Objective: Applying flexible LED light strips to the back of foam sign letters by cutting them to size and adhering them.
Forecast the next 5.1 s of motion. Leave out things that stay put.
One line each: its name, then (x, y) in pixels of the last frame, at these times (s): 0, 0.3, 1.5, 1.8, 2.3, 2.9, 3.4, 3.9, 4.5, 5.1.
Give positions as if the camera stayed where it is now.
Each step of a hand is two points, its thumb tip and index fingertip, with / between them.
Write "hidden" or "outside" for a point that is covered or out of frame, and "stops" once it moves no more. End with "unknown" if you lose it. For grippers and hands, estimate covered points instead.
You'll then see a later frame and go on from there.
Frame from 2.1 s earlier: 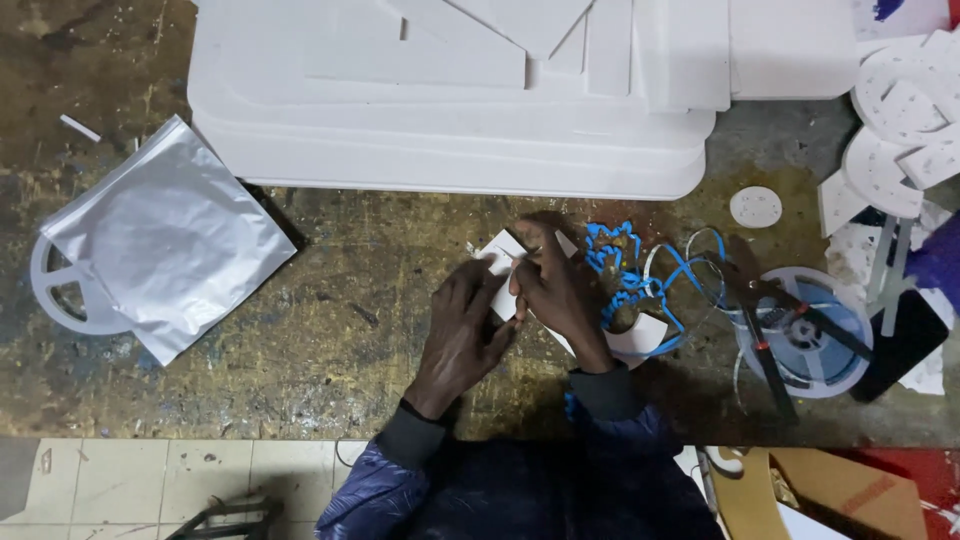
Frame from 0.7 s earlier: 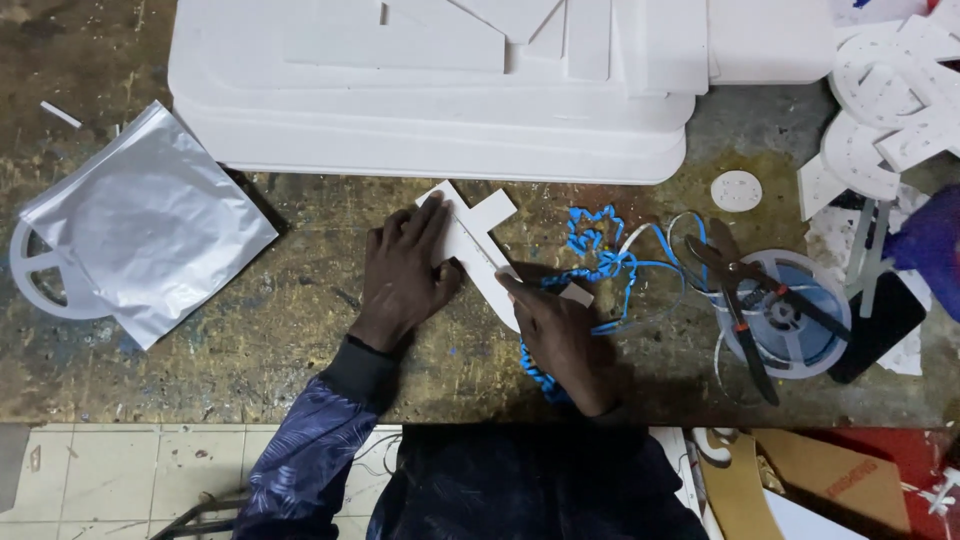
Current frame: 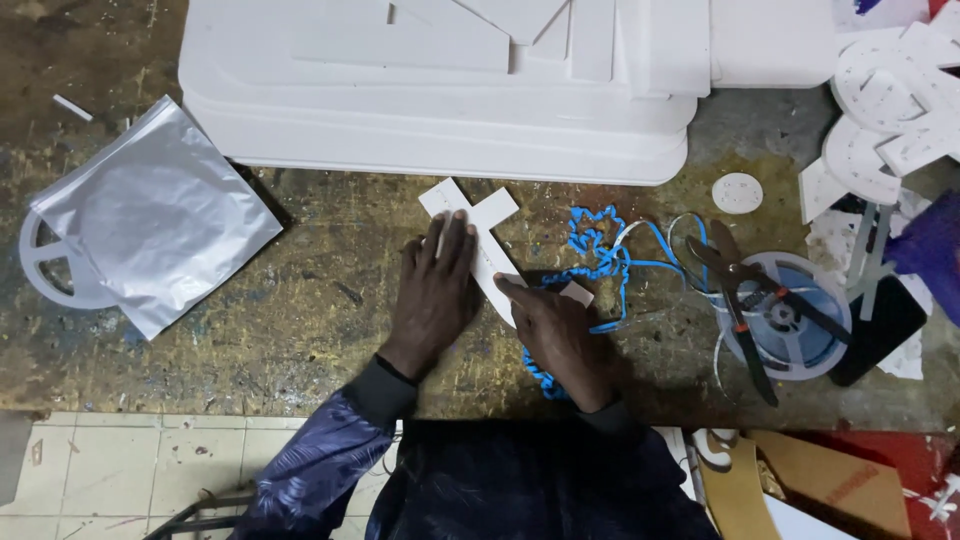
left hand: (469, 284)/(474, 231) (493, 314)/(500, 263) (503, 300)/(505, 270) (509, 311)/(514, 286) (524, 325)/(526, 294) (519, 335)/(534, 303) (520, 337)/(542, 308) (517, 338)/(539, 306) (526, 346)/(546, 311) (555, 322)/(550, 316)
right hand: (515, 301)/(496, 283) (511, 297)/(501, 276) (538, 321)/(545, 306) (547, 329)/(558, 325) (559, 324)/(553, 320) (551, 309)/(556, 311) (551, 310)/(555, 312) (562, 309)/(553, 302) (565, 306)/(557, 297) (566, 310)/(569, 293)

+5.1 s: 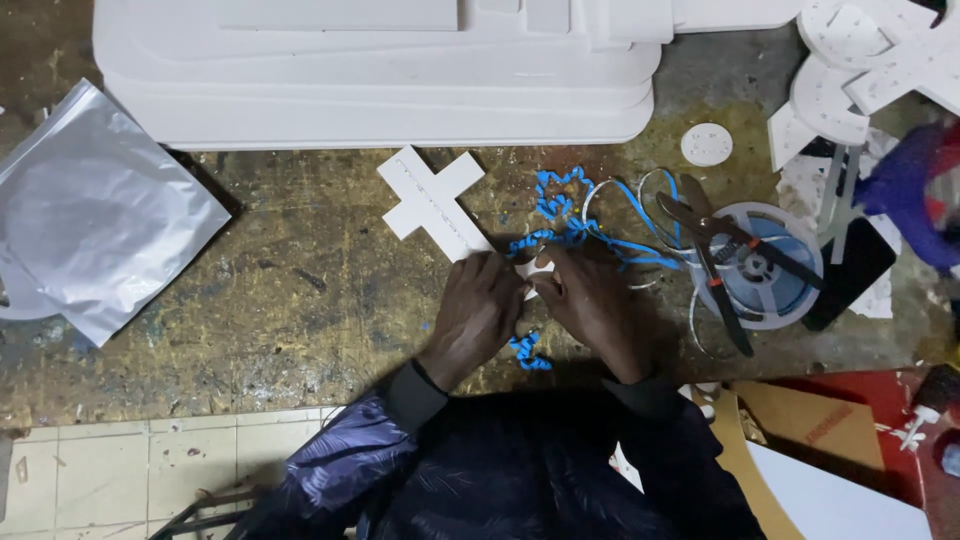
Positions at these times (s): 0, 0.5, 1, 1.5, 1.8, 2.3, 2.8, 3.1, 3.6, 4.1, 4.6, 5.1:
white foam letter t: (462, 240) (462, 240) (446, 240) (446, 239) (442, 239) (437, 247) (464, 231) (465, 227) (464, 232) (461, 243) (458, 231) (462, 222)
LED strip with blue backing: (582, 229) (586, 225) (584, 230) (582, 244) (591, 244) (591, 236) (592, 242) (593, 238) (596, 245) (591, 260) (587, 253) (577, 261)
metal snips with black and orange handles: (715, 245) (715, 245) (715, 245) (715, 245) (715, 245) (715, 245) (715, 245) (715, 245) (715, 245) (715, 245) (701, 249) (632, 248)
left hand: (524, 296)/(519, 291) (529, 291)/(524, 269) (513, 300)/(507, 279) (536, 291)/(513, 283) (540, 314)/(518, 273) (518, 321)/(509, 285) (515, 315)/(526, 281) (510, 311)/(525, 295) (517, 309)/(526, 292) (522, 304)/(530, 289) (541, 301)/(542, 285) (547, 285)/(532, 282)
right hand: (536, 283)/(538, 266) (559, 264)/(556, 258) (544, 275)/(537, 270) (602, 232)/(598, 228) (618, 245)/(613, 224) (545, 283)/(538, 282) (551, 275)/(544, 273) (552, 273)/(545, 269) (556, 291)/(549, 266) (673, 281)/(728, 227) (689, 296)/(738, 251) (647, 305)/(655, 255)

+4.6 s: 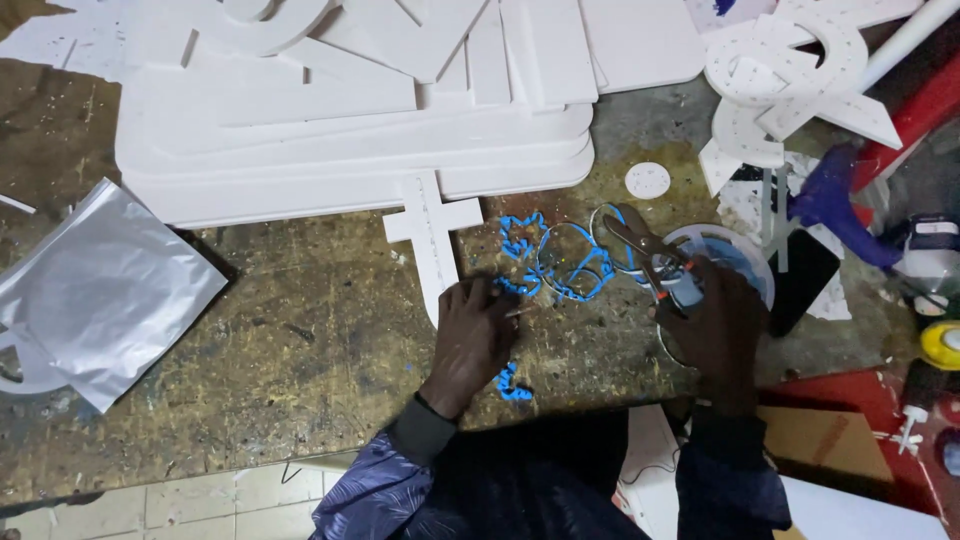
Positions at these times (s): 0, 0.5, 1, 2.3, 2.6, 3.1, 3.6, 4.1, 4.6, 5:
metal snips with black and orange handles: (660, 266) (594, 269) (632, 293) (571, 338) (571, 338) (563, 334) (563, 332) (559, 332) stops
left hand: (518, 326)/(518, 312) (521, 311)/(507, 309) (520, 297)/(513, 282) (513, 314)/(533, 296) (512, 311)/(538, 300) (514, 308)/(535, 294) stops
right hand: (657, 310)/(694, 264) (615, 319)/(619, 275) (642, 346)/(638, 293) (600, 396)/(592, 351) (595, 391)/(588, 359) (592, 388)/(583, 337) (592, 385)/(587, 345) (589, 384)/(588, 344) (585, 386)/(585, 335) (584, 394)/(586, 337)

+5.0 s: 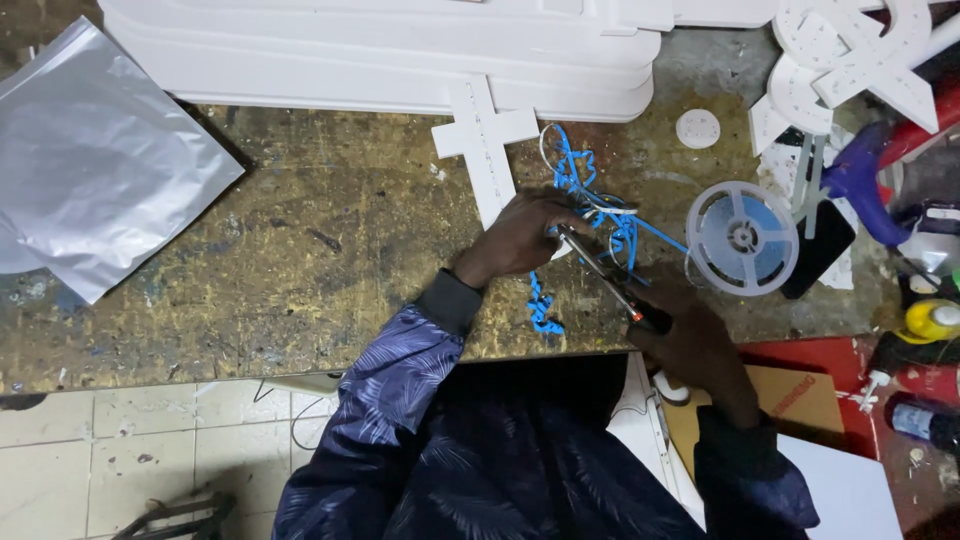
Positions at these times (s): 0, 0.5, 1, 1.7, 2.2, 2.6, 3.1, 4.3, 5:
white foam letter t: (490, 180) (490, 180) (490, 180) (490, 180) (490, 180) (490, 180) (490, 180) (469, 181) (468, 241)
LED strip with blue backing: (602, 208) (599, 210) (598, 207) (600, 207) (605, 207) (602, 209) (604, 224) (584, 225) (666, 234)
metal snips with black and orange handles: (605, 276) (609, 276) (608, 278) (619, 273) (617, 274) (684, 242) (695, 238) stops
left hand: (562, 242)/(590, 231) (561, 242)/(590, 233) (558, 241)/(595, 218) (562, 241)/(595, 199) (562, 237)/(593, 202) (571, 218)/(581, 185) (576, 255)/(604, 217) (472, 206)/(461, 171) (488, 258)/(489, 207)
right hand: (623, 338)/(627, 284) (625, 336)/(628, 282) (626, 344)/(633, 287) (626, 326)/(644, 269) (624, 324)/(648, 268) (663, 273)/(711, 232) (613, 263)/(622, 219) (570, 246)/(557, 235) (707, 221)/(714, 211)

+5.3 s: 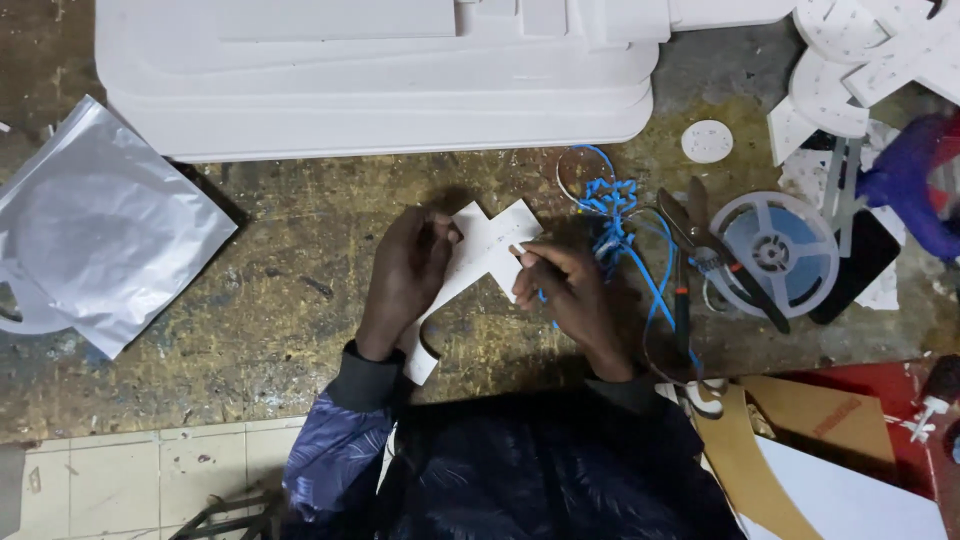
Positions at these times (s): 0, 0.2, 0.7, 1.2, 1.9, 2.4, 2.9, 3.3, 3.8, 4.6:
LED strip with blue backing: (600, 249) (595, 252) (590, 242) (592, 243) (593, 243) (594, 246) (599, 244) (601, 241) (601, 248) (621, 267)
left hand: (455, 237)/(451, 224) (454, 229)/(449, 211) (453, 229)/(451, 215) (456, 223)/(456, 208) (455, 237)/(471, 212) (456, 247)/(469, 215) (462, 247)/(470, 216) (492, 232)/(469, 214) (495, 244)/(483, 238) (503, 247)/(487, 235)
right hand: (526, 259)/(514, 250) (499, 251)/(489, 244) (492, 249)/(497, 200) (488, 245)/(498, 199) (488, 244)/(501, 202) (507, 264)/(502, 230) (514, 276)/(496, 252) (510, 280)/(490, 254) (513, 289)/(502, 250) (523, 300)/(527, 256)

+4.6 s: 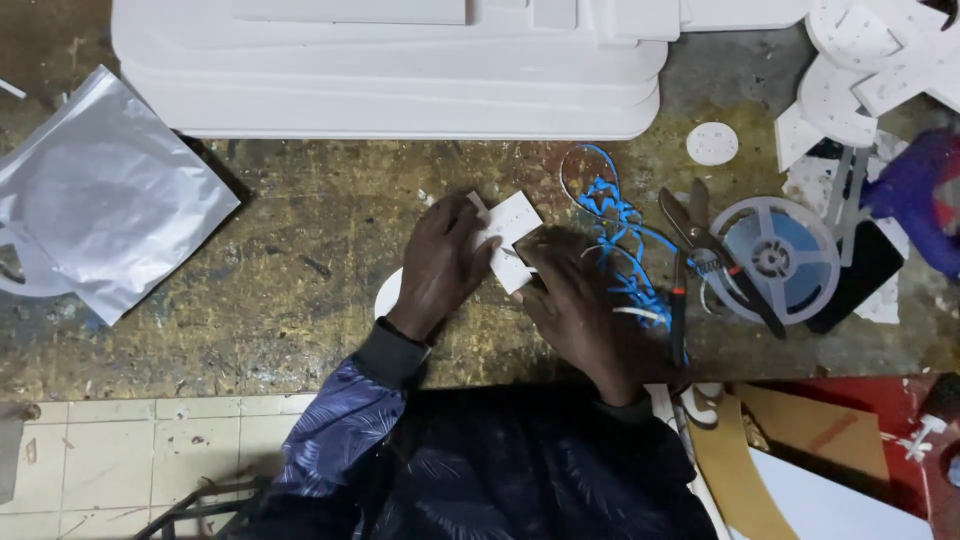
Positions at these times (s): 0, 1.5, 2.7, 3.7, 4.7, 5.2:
white foam letter t: (449, 270) (425, 262) stops
LED strip with blue backing: (615, 267) (610, 287) (562, 263) (581, 245) (578, 243) (588, 242)
metal snips with black and orange handles: (698, 255) (707, 254) (607, 279) (541, 286) (536, 285) (546, 278)
left hand: (499, 243)/(485, 231) (545, 282)/(533, 274) (506, 250)/(522, 230) (505, 246)/(497, 235) (508, 257)/(504, 247) (508, 256)/(503, 247)
right hand: (517, 296)/(522, 252) (671, 269)/(703, 244) (614, 334)/(582, 293) (538, 322)/(556, 333) (538, 327)/(550, 337) (534, 303)/(555, 284)

